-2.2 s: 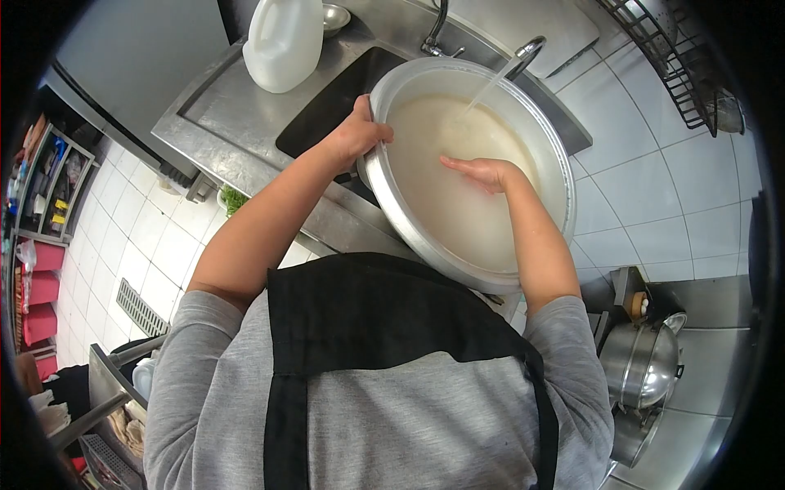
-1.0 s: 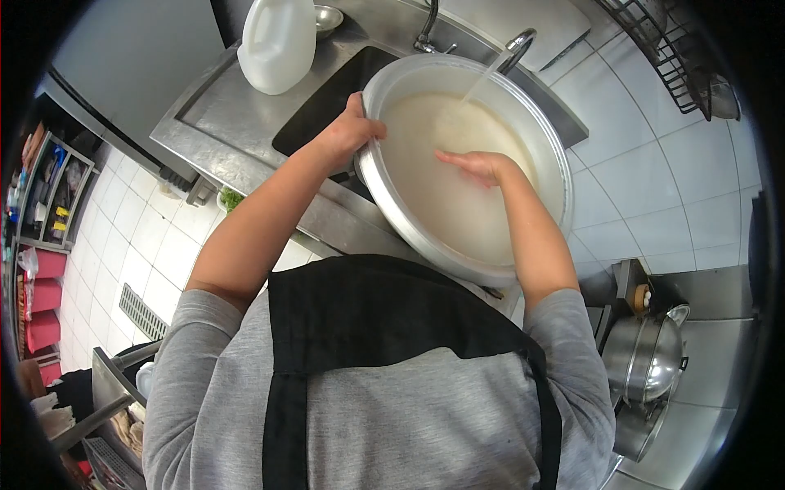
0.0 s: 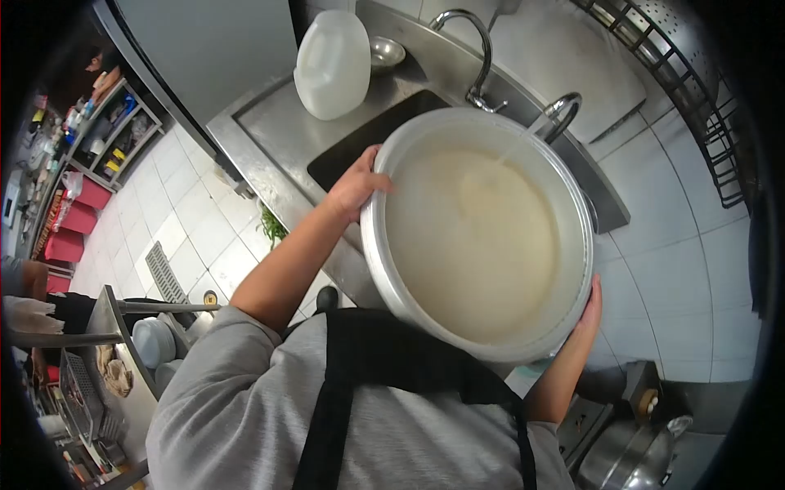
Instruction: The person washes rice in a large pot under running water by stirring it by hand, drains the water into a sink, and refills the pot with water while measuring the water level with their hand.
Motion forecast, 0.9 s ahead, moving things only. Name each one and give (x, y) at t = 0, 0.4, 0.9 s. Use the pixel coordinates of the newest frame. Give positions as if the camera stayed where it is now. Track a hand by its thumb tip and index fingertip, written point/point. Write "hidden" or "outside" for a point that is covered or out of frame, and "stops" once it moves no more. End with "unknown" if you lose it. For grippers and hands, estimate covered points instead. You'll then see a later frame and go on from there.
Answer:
large aluminum rice pot: (477, 235) (476, 223) (380, 224)
left hand: (394, 189)/(397, 152) (379, 184)/(384, 150) (250, 202)/(261, 165)
right hand: (596, 274)/(582, 265) (585, 277)/(581, 259) (521, 250)/(521, 232)

